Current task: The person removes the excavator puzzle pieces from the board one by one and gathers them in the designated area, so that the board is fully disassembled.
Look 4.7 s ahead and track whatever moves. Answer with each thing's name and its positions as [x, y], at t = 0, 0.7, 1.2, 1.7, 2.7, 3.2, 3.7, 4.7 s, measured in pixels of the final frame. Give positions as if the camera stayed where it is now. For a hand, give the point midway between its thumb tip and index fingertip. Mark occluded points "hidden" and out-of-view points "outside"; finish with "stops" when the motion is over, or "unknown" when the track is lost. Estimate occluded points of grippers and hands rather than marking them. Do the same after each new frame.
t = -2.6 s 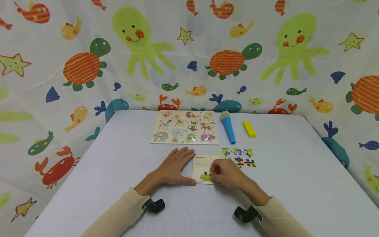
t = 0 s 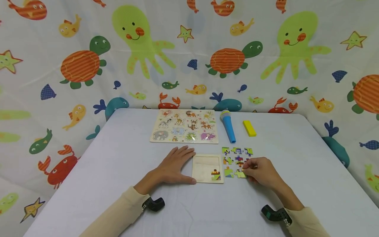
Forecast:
right hand: [241, 171] [240, 172] [241, 173] [237, 168] [212, 174] [209, 178] [210, 178] [212, 174]

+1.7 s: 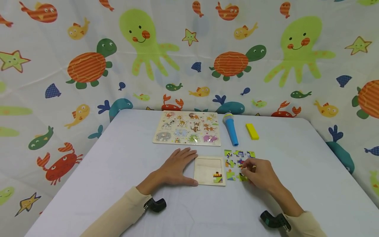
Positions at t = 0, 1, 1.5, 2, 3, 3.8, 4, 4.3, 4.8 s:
green and orange corner puzzle piece: [218, 178] [217, 178] [217, 177] [217, 177] [217, 178] [230, 170] [235, 169] [245, 170] [257, 174]
right hand: [239, 171] [214, 176] [211, 180] [212, 180] [214, 176] [228, 167] [234, 167] [244, 167] [255, 170]

